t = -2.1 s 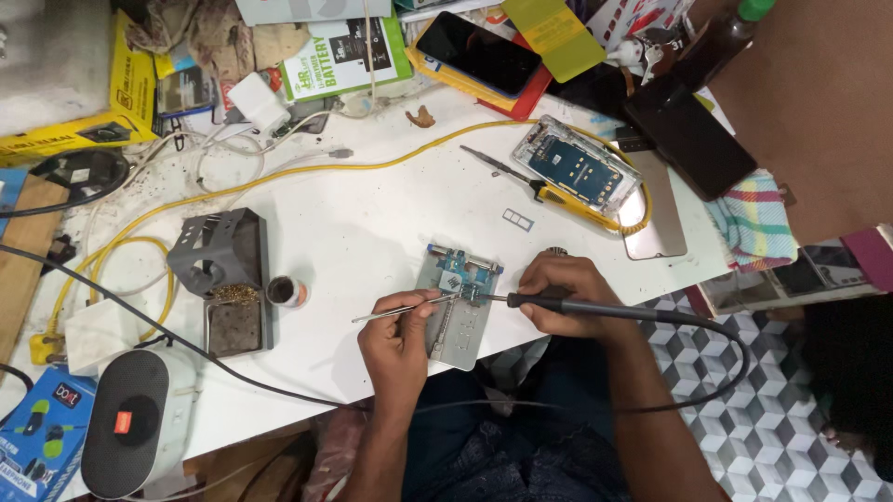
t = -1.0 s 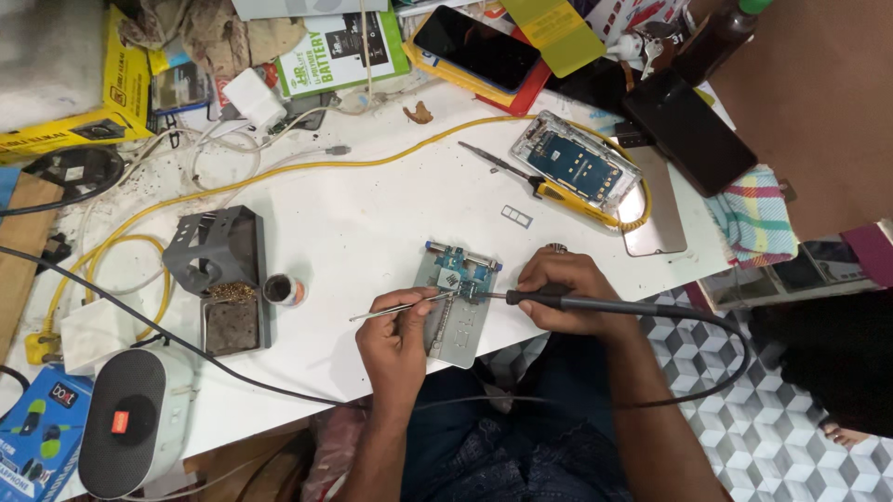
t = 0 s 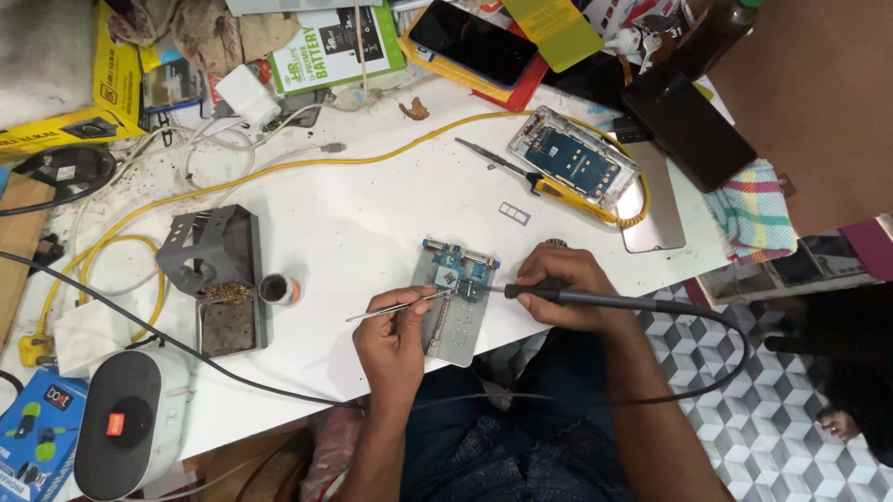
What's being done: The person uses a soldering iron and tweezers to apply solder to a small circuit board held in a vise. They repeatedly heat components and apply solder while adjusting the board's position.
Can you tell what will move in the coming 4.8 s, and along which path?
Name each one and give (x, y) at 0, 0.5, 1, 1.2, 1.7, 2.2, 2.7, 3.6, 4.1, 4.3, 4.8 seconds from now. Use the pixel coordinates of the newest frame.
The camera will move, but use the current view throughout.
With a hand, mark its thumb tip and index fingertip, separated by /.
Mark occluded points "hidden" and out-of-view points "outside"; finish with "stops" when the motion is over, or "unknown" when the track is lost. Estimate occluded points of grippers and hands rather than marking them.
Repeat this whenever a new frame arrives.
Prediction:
left hand: (423, 301)/(418, 294) (420, 305)/(417, 298) (414, 311)/(404, 303) (411, 309)/(401, 301) (412, 308)/(403, 301) (414, 309)/(404, 301) (414, 308)/(403, 300) (414, 308)/(404, 298) (413, 310)/(403, 300) stops

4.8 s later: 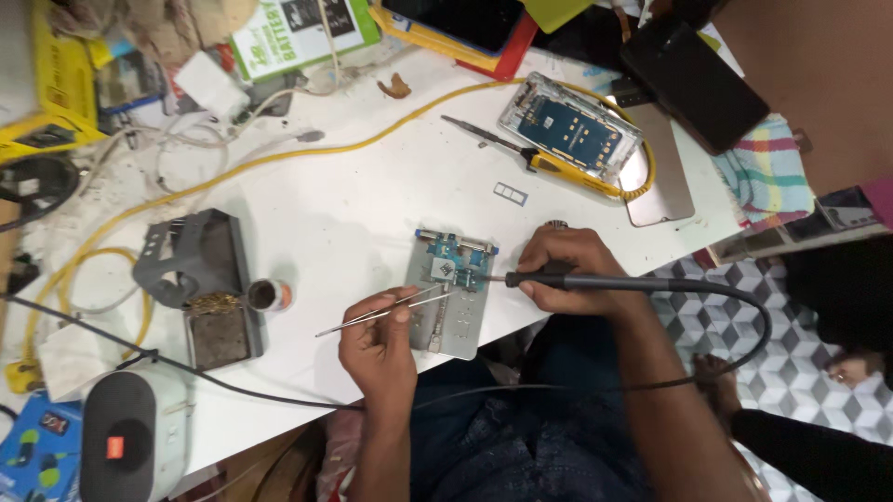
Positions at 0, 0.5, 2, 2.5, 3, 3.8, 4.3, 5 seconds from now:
dark grey soldering iron: (564, 280) (579, 260) (569, 260) (572, 260) (570, 266) (550, 277) (522, 297) (529, 312)
metal tweezers: (381, 314) (372, 307) (414, 376) (408, 371) (438, 369) (358, 315) (367, 312) (364, 324)
grey metal vise with blue circuit board: (449, 293) (449, 293) (447, 309) (447, 303) (418, 292) (430, 281) stops
left hand: (404, 308)/(391, 299) (378, 304)/(380, 298) (421, 383)/(442, 355) (437, 372)/(437, 346) (454, 352)/(444, 334) (374, 309)/(370, 290) (389, 300)/(369, 300) (388, 287)/(377, 289)
right hand: (526, 290)/(532, 277) (538, 260)/(541, 247) (526, 255)/(527, 234) (527, 254)/(530, 234) (522, 260)/(524, 240) (508, 271)/(511, 254) (490, 291)/(496, 267) (489, 299)/(498, 281)

